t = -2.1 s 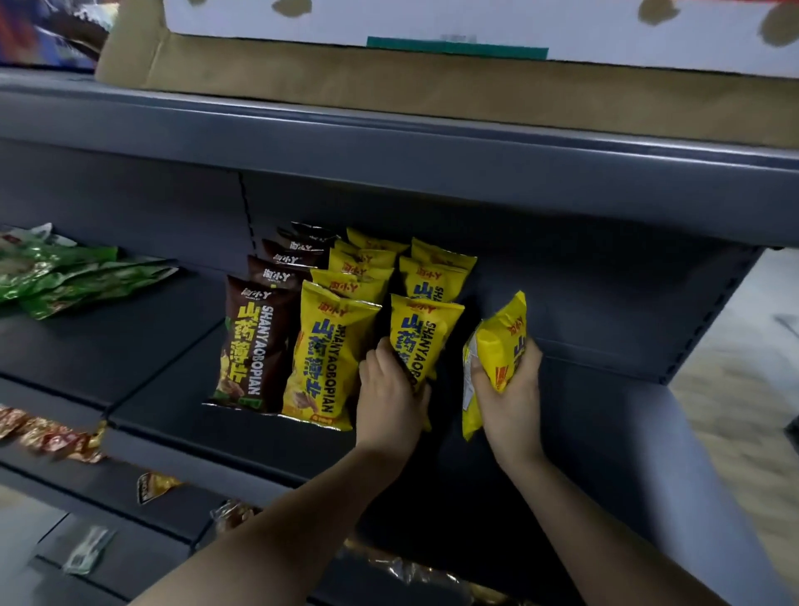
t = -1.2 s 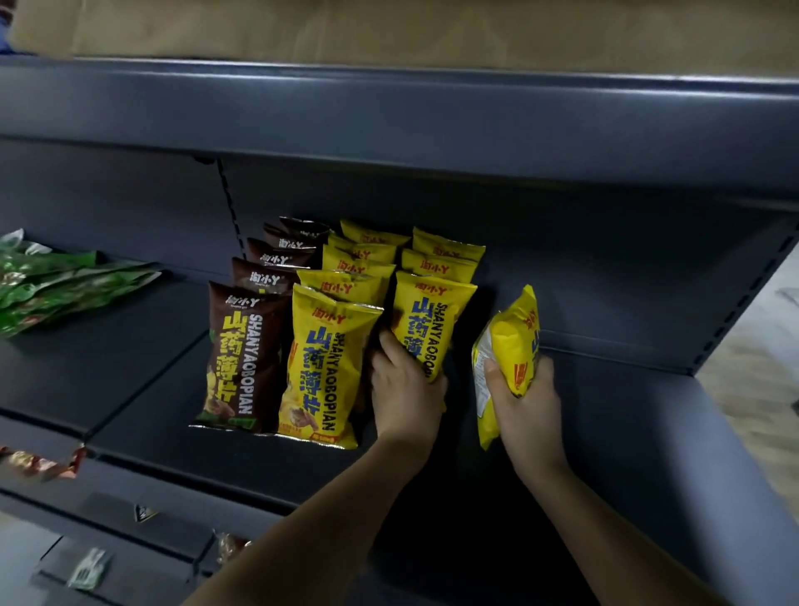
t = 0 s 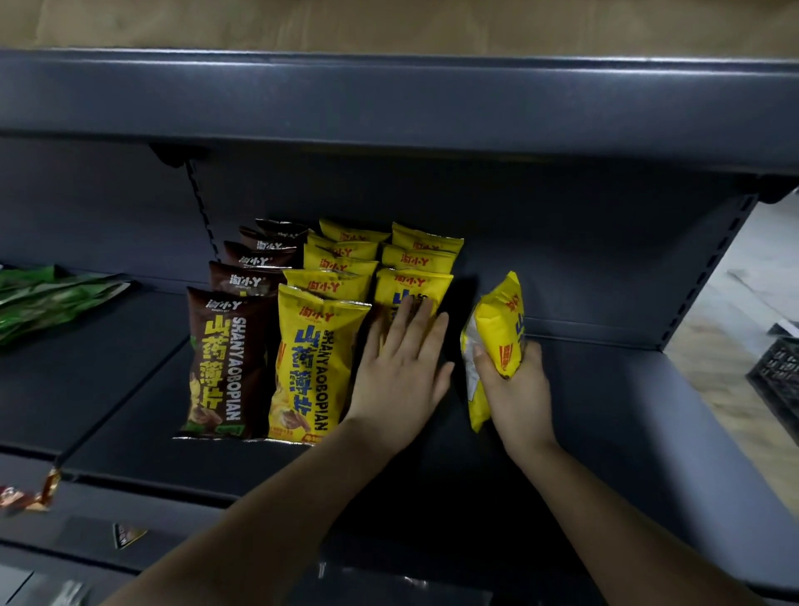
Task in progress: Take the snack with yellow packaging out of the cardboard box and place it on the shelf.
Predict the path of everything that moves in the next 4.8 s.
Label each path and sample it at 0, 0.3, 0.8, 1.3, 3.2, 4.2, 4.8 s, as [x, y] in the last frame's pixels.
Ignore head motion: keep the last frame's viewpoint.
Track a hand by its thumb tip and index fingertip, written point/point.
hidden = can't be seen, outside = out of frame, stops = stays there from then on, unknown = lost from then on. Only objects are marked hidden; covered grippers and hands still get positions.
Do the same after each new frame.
yellow snack bag: [406, 319] [417, 280] stops
yellow snack bag: [493, 347] [447, 359] [404, 349] [408, 345] hidden hidden hidden
left hand: [451, 361]/[438, 318] [471, 368]/[455, 347] [412, 373]/[368, 325] [415, 381]/[377, 318] outside outside outside
right hand: [476, 345]/[498, 351] [423, 405]/[456, 369] [389, 396]/[404, 357] [393, 386]/[412, 341] outside outside outside

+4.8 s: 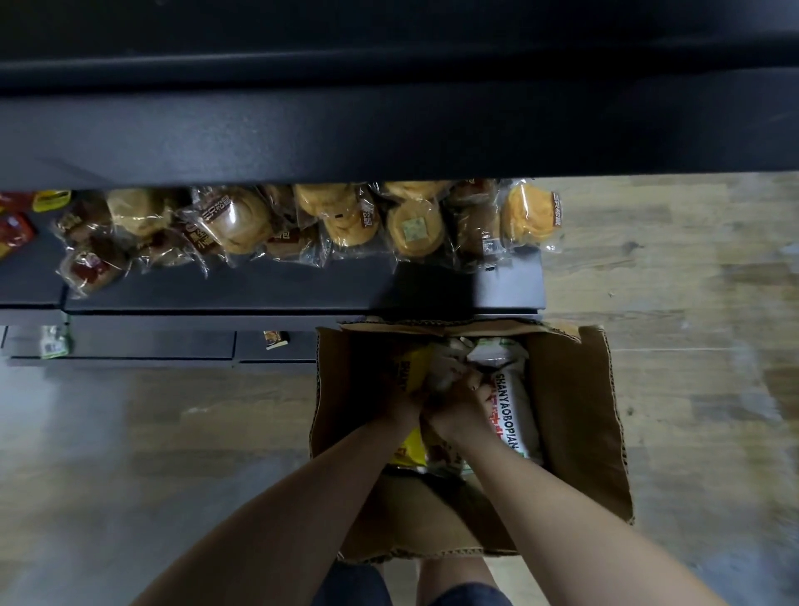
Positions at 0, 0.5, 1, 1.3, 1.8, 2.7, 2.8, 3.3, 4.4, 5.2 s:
yellow snack bag: [409, 406] [426, 402] [284, 494] hidden hidden outside hidden outside outside outside
white snack bag: [447, 394] [484, 442] hidden hidden hidden hidden hidden hidden hidden hidden
left hand: [433, 387]/[388, 366] [437, 406]/[403, 366] [360, 505]/[264, 410] unknown
right hand: [412, 387]/[460, 373] [461, 409]/[489, 356] [424, 523]/[471, 344] unknown

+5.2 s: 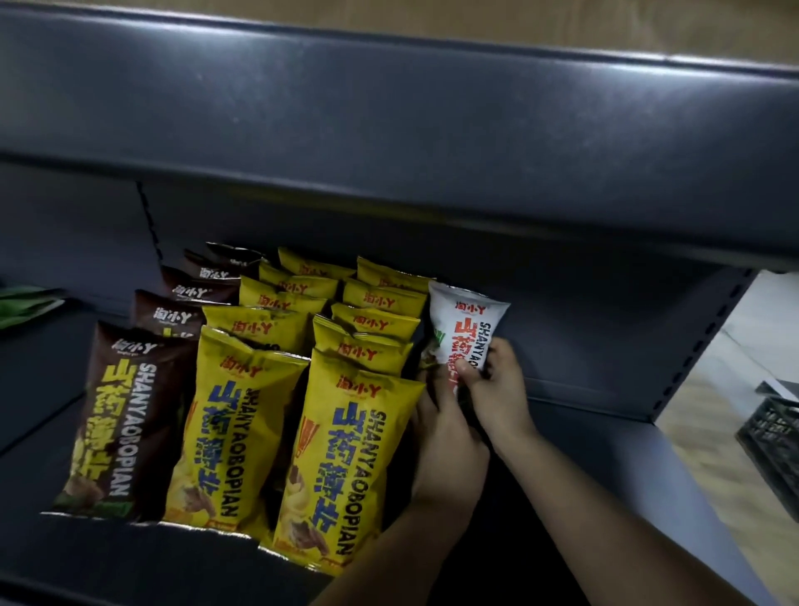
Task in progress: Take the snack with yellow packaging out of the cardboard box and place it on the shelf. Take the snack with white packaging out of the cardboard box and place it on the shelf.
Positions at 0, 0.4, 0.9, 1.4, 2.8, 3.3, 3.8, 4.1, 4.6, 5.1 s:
white snack bag: [459, 337] [457, 337] [447, 326] [454, 305] stops
left hand: [468, 433]/[449, 372] [478, 421]/[446, 366] [490, 461]/[482, 398] outside outside outside outside outside outside outside
right hand: [457, 361]/[466, 347] [454, 358]/[459, 373] [539, 435]/[523, 418] outside outside outside outside outside outside outside

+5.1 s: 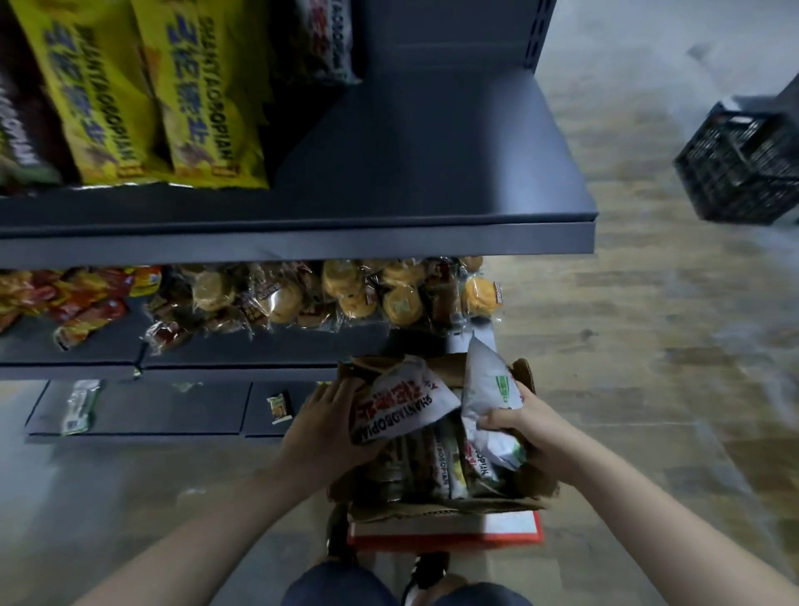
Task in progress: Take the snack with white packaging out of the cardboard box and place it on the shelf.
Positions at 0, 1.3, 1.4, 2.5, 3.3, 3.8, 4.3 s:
white snack bag: [399, 406] outside outside outside outside stops
white snack bag: [491, 402] [391, 23] [388, 23] [391, 19] [308, 7] [310, 13] outside
left hand: [391, 432]/[366, 375] [320, 11]/[295, 61] [332, 35]/[306, 70] [350, 63]/outside [349, 90]/[312, 43] [333, 91]/[315, 54] [344, 106]/[288, 31]
right hand: [475, 430]/[476, 397] [372, 63]/[416, 28] [371, 58]/[413, 31] [374, 36]/[410, 26] [303, 62]/[312, 17] [297, 37]/[339, 62] [368, 46]/[388, 34]

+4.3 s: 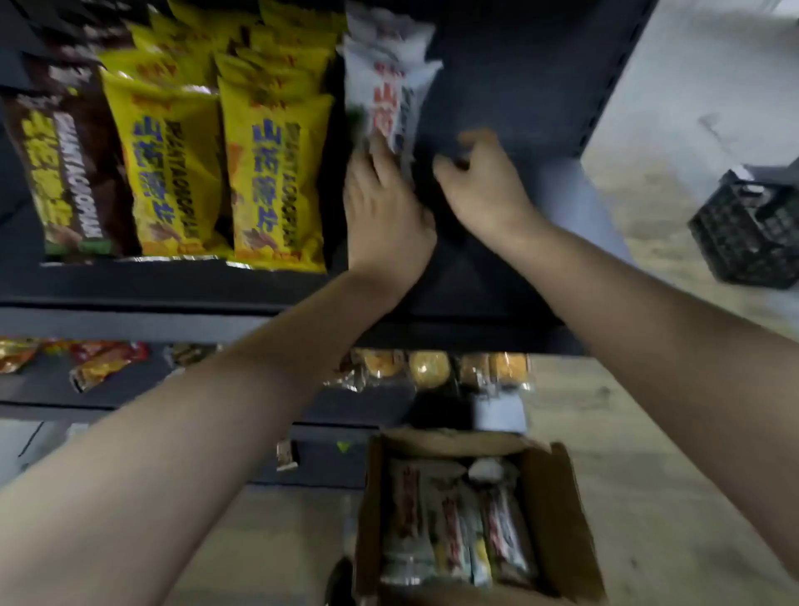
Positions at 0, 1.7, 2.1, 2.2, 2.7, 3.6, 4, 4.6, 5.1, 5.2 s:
white snack bag: [385, 110] hidden hidden hidden hidden [397, 94] stops
white snack bag: [407, 515] [411, 511] [414, 509] [415, 509] [420, 508] [457, 514] [453, 507] [393, 151] [380, 120] [379, 116]
white snack bag: [506, 531] [503, 525] [488, 537] [475, 528] [476, 527] [524, 526] [588, 549] [533, 165] [481, 147] [482, 149]
left hand: [412, 206]/[365, 136] [428, 536]/[402, 511] unknown
right hand: [439, 153]/[456, 140] [485, 544]/[482, 503] [465, 532]/[469, 493] [458, 525]/[461, 482] [427, 528]/[469, 483] [487, 490]/[502, 451] [511, 465]/[530, 380] [503, 162]/[568, 121] [459, 156]/[518, 130] [461, 157]/[518, 133]

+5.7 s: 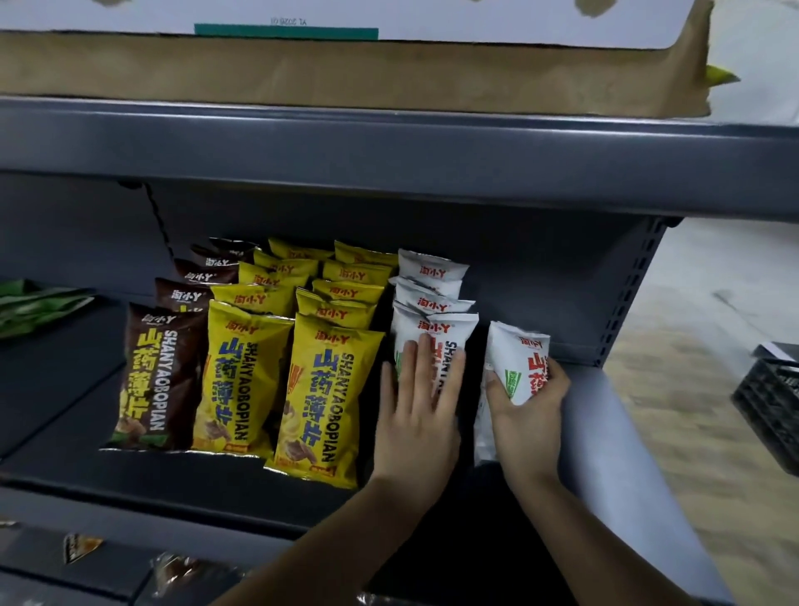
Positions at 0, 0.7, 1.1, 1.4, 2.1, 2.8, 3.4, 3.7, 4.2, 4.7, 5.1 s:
white snack bag: [431, 365] [430, 315] stops
white snack bag: [512, 385] [499, 392] [437, 407] [413, 395] [417, 381] [423, 392] [421, 391] [426, 392] [427, 393] [414, 396] [416, 396]
left hand: [451, 415]/[447, 348] [487, 428]/[469, 383] [413, 430]/[402, 355] [425, 469]/[387, 387] [451, 431]/[386, 363] [450, 436]/[386, 355] [446, 428]/[378, 356] [451, 429]/[384, 357] [399, 449]/[387, 383] [348, 433]/[292, 374] [353, 411]/[309, 363]
right hand: [489, 373]/[540, 357] [476, 399]/[513, 359] [418, 413]/[459, 358] [389, 385]/[438, 344] [391, 349]/[464, 301] [451, 311]/[449, 310] [435, 328]/[433, 319] [424, 375]/[416, 354] [414, 410]/[440, 356] [396, 428]/[416, 382] [394, 423]/[411, 384]

